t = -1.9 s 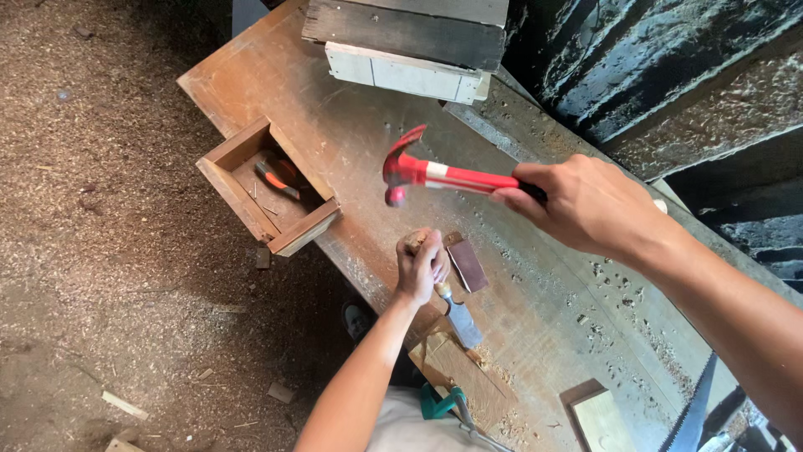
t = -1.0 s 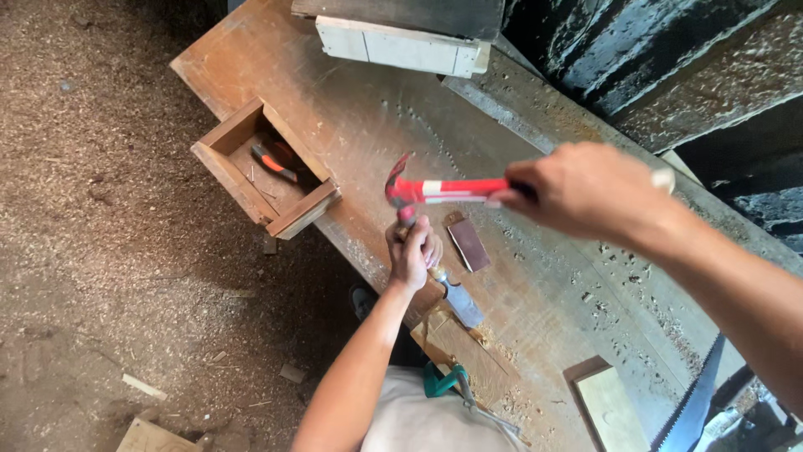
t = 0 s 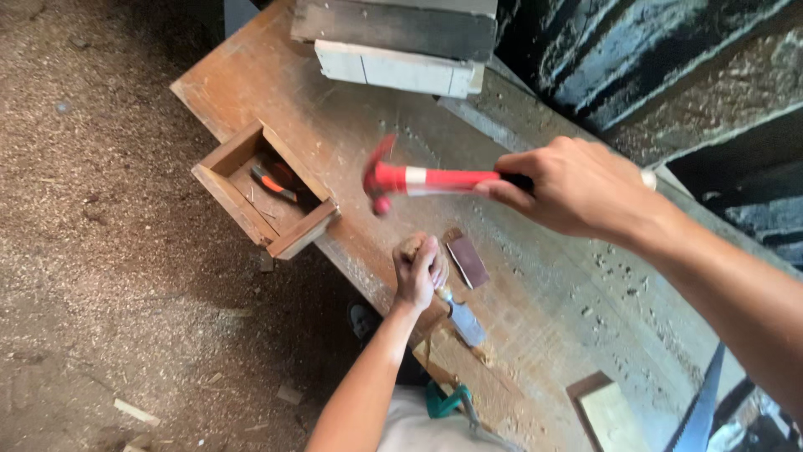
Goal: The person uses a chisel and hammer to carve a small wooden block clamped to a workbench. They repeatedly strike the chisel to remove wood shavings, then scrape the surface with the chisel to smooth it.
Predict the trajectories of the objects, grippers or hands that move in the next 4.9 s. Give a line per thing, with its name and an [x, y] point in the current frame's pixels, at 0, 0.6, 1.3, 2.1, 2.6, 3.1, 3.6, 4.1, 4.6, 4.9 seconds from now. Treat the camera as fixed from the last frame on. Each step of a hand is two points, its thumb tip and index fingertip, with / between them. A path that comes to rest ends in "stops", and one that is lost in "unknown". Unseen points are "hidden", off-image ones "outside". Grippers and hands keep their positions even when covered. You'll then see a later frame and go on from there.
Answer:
red claw hammer: [477, 182] [483, 190] [465, 141] [480, 163] [476, 178] [472, 174] [501, 167] [461, 151] [465, 165] [475, 176]
right hand: [486, 197]/[494, 182] [494, 207]/[512, 198] [481, 160]/[488, 150] [490, 187]/[503, 170] [486, 198]/[503, 183] [499, 205]/[502, 188] [510, 176]/[545, 180] [473, 171]/[512, 162] [475, 190]/[512, 170] [484, 196]/[524, 182]

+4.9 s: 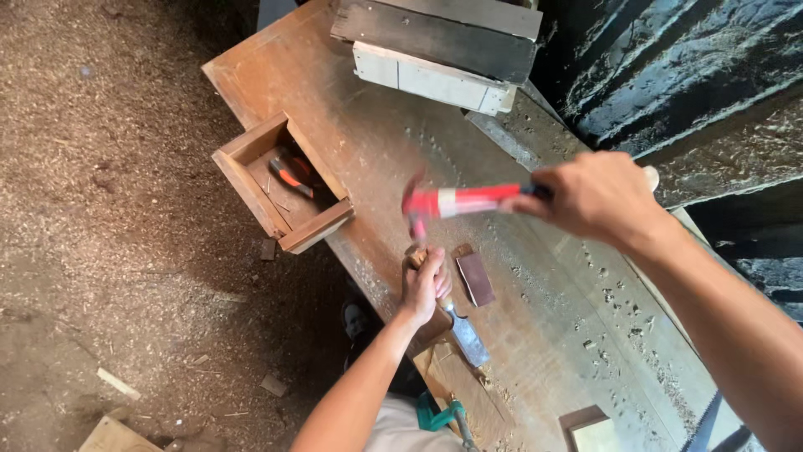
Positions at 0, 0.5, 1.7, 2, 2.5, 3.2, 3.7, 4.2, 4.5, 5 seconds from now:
red claw hammer: [502, 197] [508, 208] [395, 257] [392, 254] [350, 229] [330, 219] [331, 212] [340, 210] [335, 213] [334, 220]
wood-handled chisel: [448, 308] [449, 305] [444, 287] [451, 317] [444, 292] [447, 284] [444, 287] [448, 287] stops
left hand: [440, 249]/[434, 269] [441, 248]/[437, 269] [423, 226]/[423, 239] [417, 225]/[417, 236] [384, 196]/[390, 215] [344, 198]/[354, 218] [343, 186]/[350, 203] [352, 188]/[356, 209] [349, 188]/[352, 212] [351, 200]/[352, 220]
right hand: [511, 219]/[550, 207] [525, 239]/[537, 250] [377, 296]/[393, 295] [402, 278]/[435, 246] [403, 242]/[420, 241] [415, 235]/[424, 239] [416, 233]/[421, 239] [416, 234]/[423, 239] [417, 243]/[424, 240] [418, 243]/[429, 242]

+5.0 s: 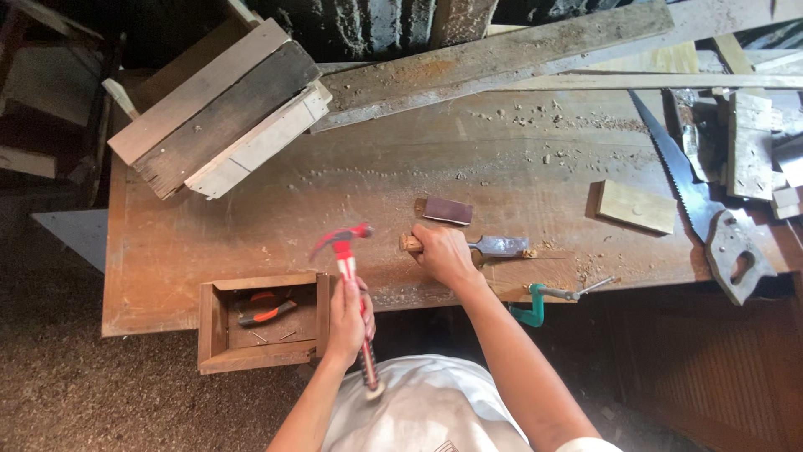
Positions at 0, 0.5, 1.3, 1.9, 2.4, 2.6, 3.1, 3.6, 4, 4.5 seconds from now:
red claw hammer: [356, 305] [353, 296] [371, 305] [367, 297] [370, 310] [368, 303] [365, 290] [369, 294] [395, 293] [441, 274]
wood-handled chisel: [467, 245] [470, 246] [474, 247] [473, 244] [474, 248] [474, 245] [477, 245] [437, 241] [476, 236] [482, 222]
left hand: [349, 280]/[365, 290] [344, 274]/[361, 284] [376, 282]/[385, 294] [368, 278]/[381, 289] [371, 283]/[383, 298] [362, 279]/[376, 290] [359, 269]/[374, 279] [358, 272]/[376, 277] [386, 266]/[403, 272] [429, 259]/[425, 245]
right hand: [415, 249]/[420, 240] [418, 248]/[421, 243] [417, 244]/[421, 241] [420, 244]/[422, 240] [423, 245]/[423, 241] [421, 244]/[424, 241] [421, 246]/[426, 240] [391, 247]/[401, 241] [421, 227]/[437, 222] [429, 204]/[442, 211]

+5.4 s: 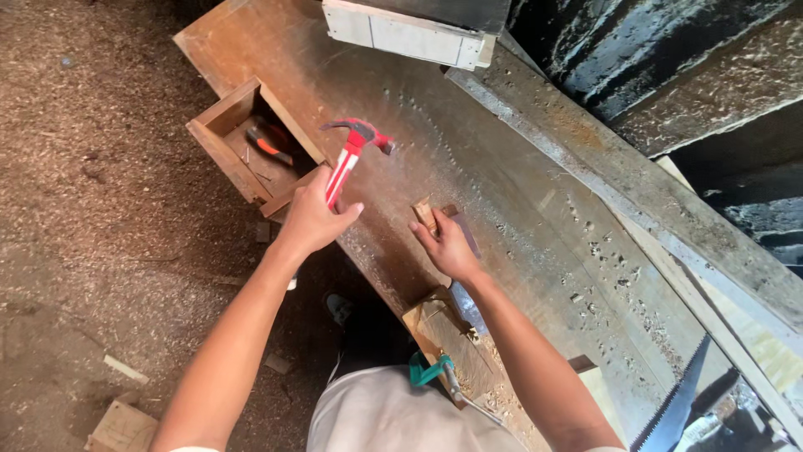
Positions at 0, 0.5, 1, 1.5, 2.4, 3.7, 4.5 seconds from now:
red claw hammer: [330, 196] [368, 223] [372, 253] [352, 216] [326, 237] [320, 228] [323, 235]
wood-handled chisel: [452, 270] [454, 271] [453, 270] [453, 271] [445, 284] stops
left hand: [358, 205]/[339, 193] [388, 214]/[375, 225] [395, 240]/[386, 238] [361, 249]/[354, 245] [324, 253]/[319, 246] [320, 247]/[314, 240] [320, 256]/[311, 248]
right hand: [413, 225]/[427, 228] [417, 222]/[423, 227] [422, 219]/[426, 229] [417, 226]/[423, 230] [402, 239]/[410, 234] stops

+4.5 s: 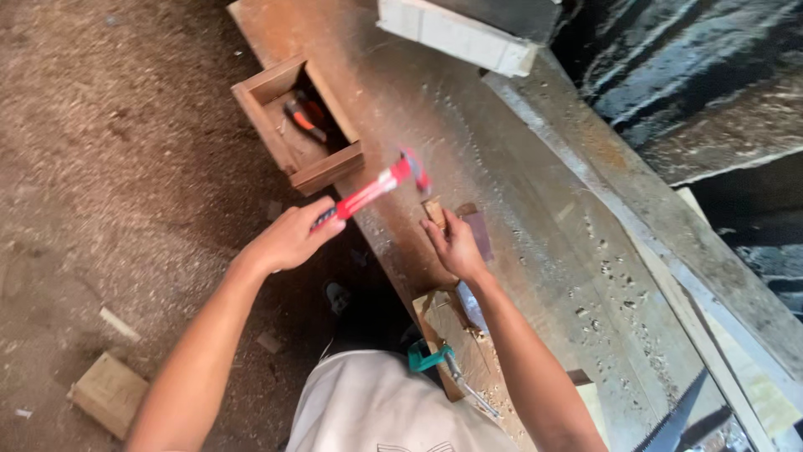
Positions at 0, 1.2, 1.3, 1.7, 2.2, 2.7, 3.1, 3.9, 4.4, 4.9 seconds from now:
red claw hammer: [345, 208] [342, 202] [346, 218] [342, 205] [354, 206] [391, 220] [477, 231] [520, 184] [529, 133] [492, 112]
wood-handled chisel: [457, 267] [454, 269] [454, 270] [454, 269] [454, 267] [456, 263] [451, 232] [460, 252] stops
left hand: [341, 228]/[331, 220] [337, 220]/[333, 215] [345, 233]/[341, 226] [340, 223]/[332, 227] [356, 223]/[351, 232] [390, 242]/[391, 247] [483, 250]/[468, 239] [456, 187]/[449, 201] [462, 193]/[455, 208] [462, 199]/[456, 209]
right hand: [423, 224]/[429, 220] [420, 227]/[429, 223] [420, 225]/[430, 223] [420, 224]/[430, 222] [419, 225]/[429, 223] [448, 225]/[463, 211] [461, 260]/[470, 241] [527, 190]/[527, 207] [523, 136]/[547, 139] [483, 118]/[506, 120]

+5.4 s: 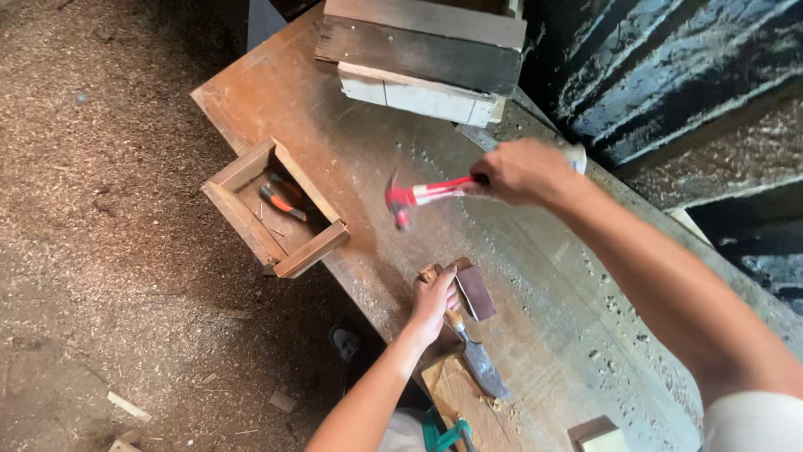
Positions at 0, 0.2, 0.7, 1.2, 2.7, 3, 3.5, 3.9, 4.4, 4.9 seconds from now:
red claw hammer: [470, 183] [479, 186] [486, 196] [487, 208] [491, 203] [484, 214] [505, 212] [528, 244] [592, 325] [664, 409]
wood-handled chisel: [460, 330] [460, 328] [464, 326] [465, 332] [462, 322] [461, 322] [463, 323] [466, 321] [512, 318] [556, 344]
left hand: [455, 268]/[448, 282] [455, 269]/[446, 283] [456, 266]/[446, 278] [456, 265]/[448, 275] [455, 264]/[449, 273] [455, 263]/[448, 273] [457, 265]/[450, 271] [463, 260]/[455, 268] [549, 272]/[531, 274] [618, 321]/[600, 322]
right hand: [460, 196]/[484, 188] [474, 193]/[495, 185] [486, 206]/[503, 197] [483, 213]/[522, 199] [483, 213]/[505, 205] [481, 224]/[506, 215] [493, 224]/[516, 218] [531, 253]/[539, 255] [592, 339]/[585, 351] [656, 422]/[634, 432]

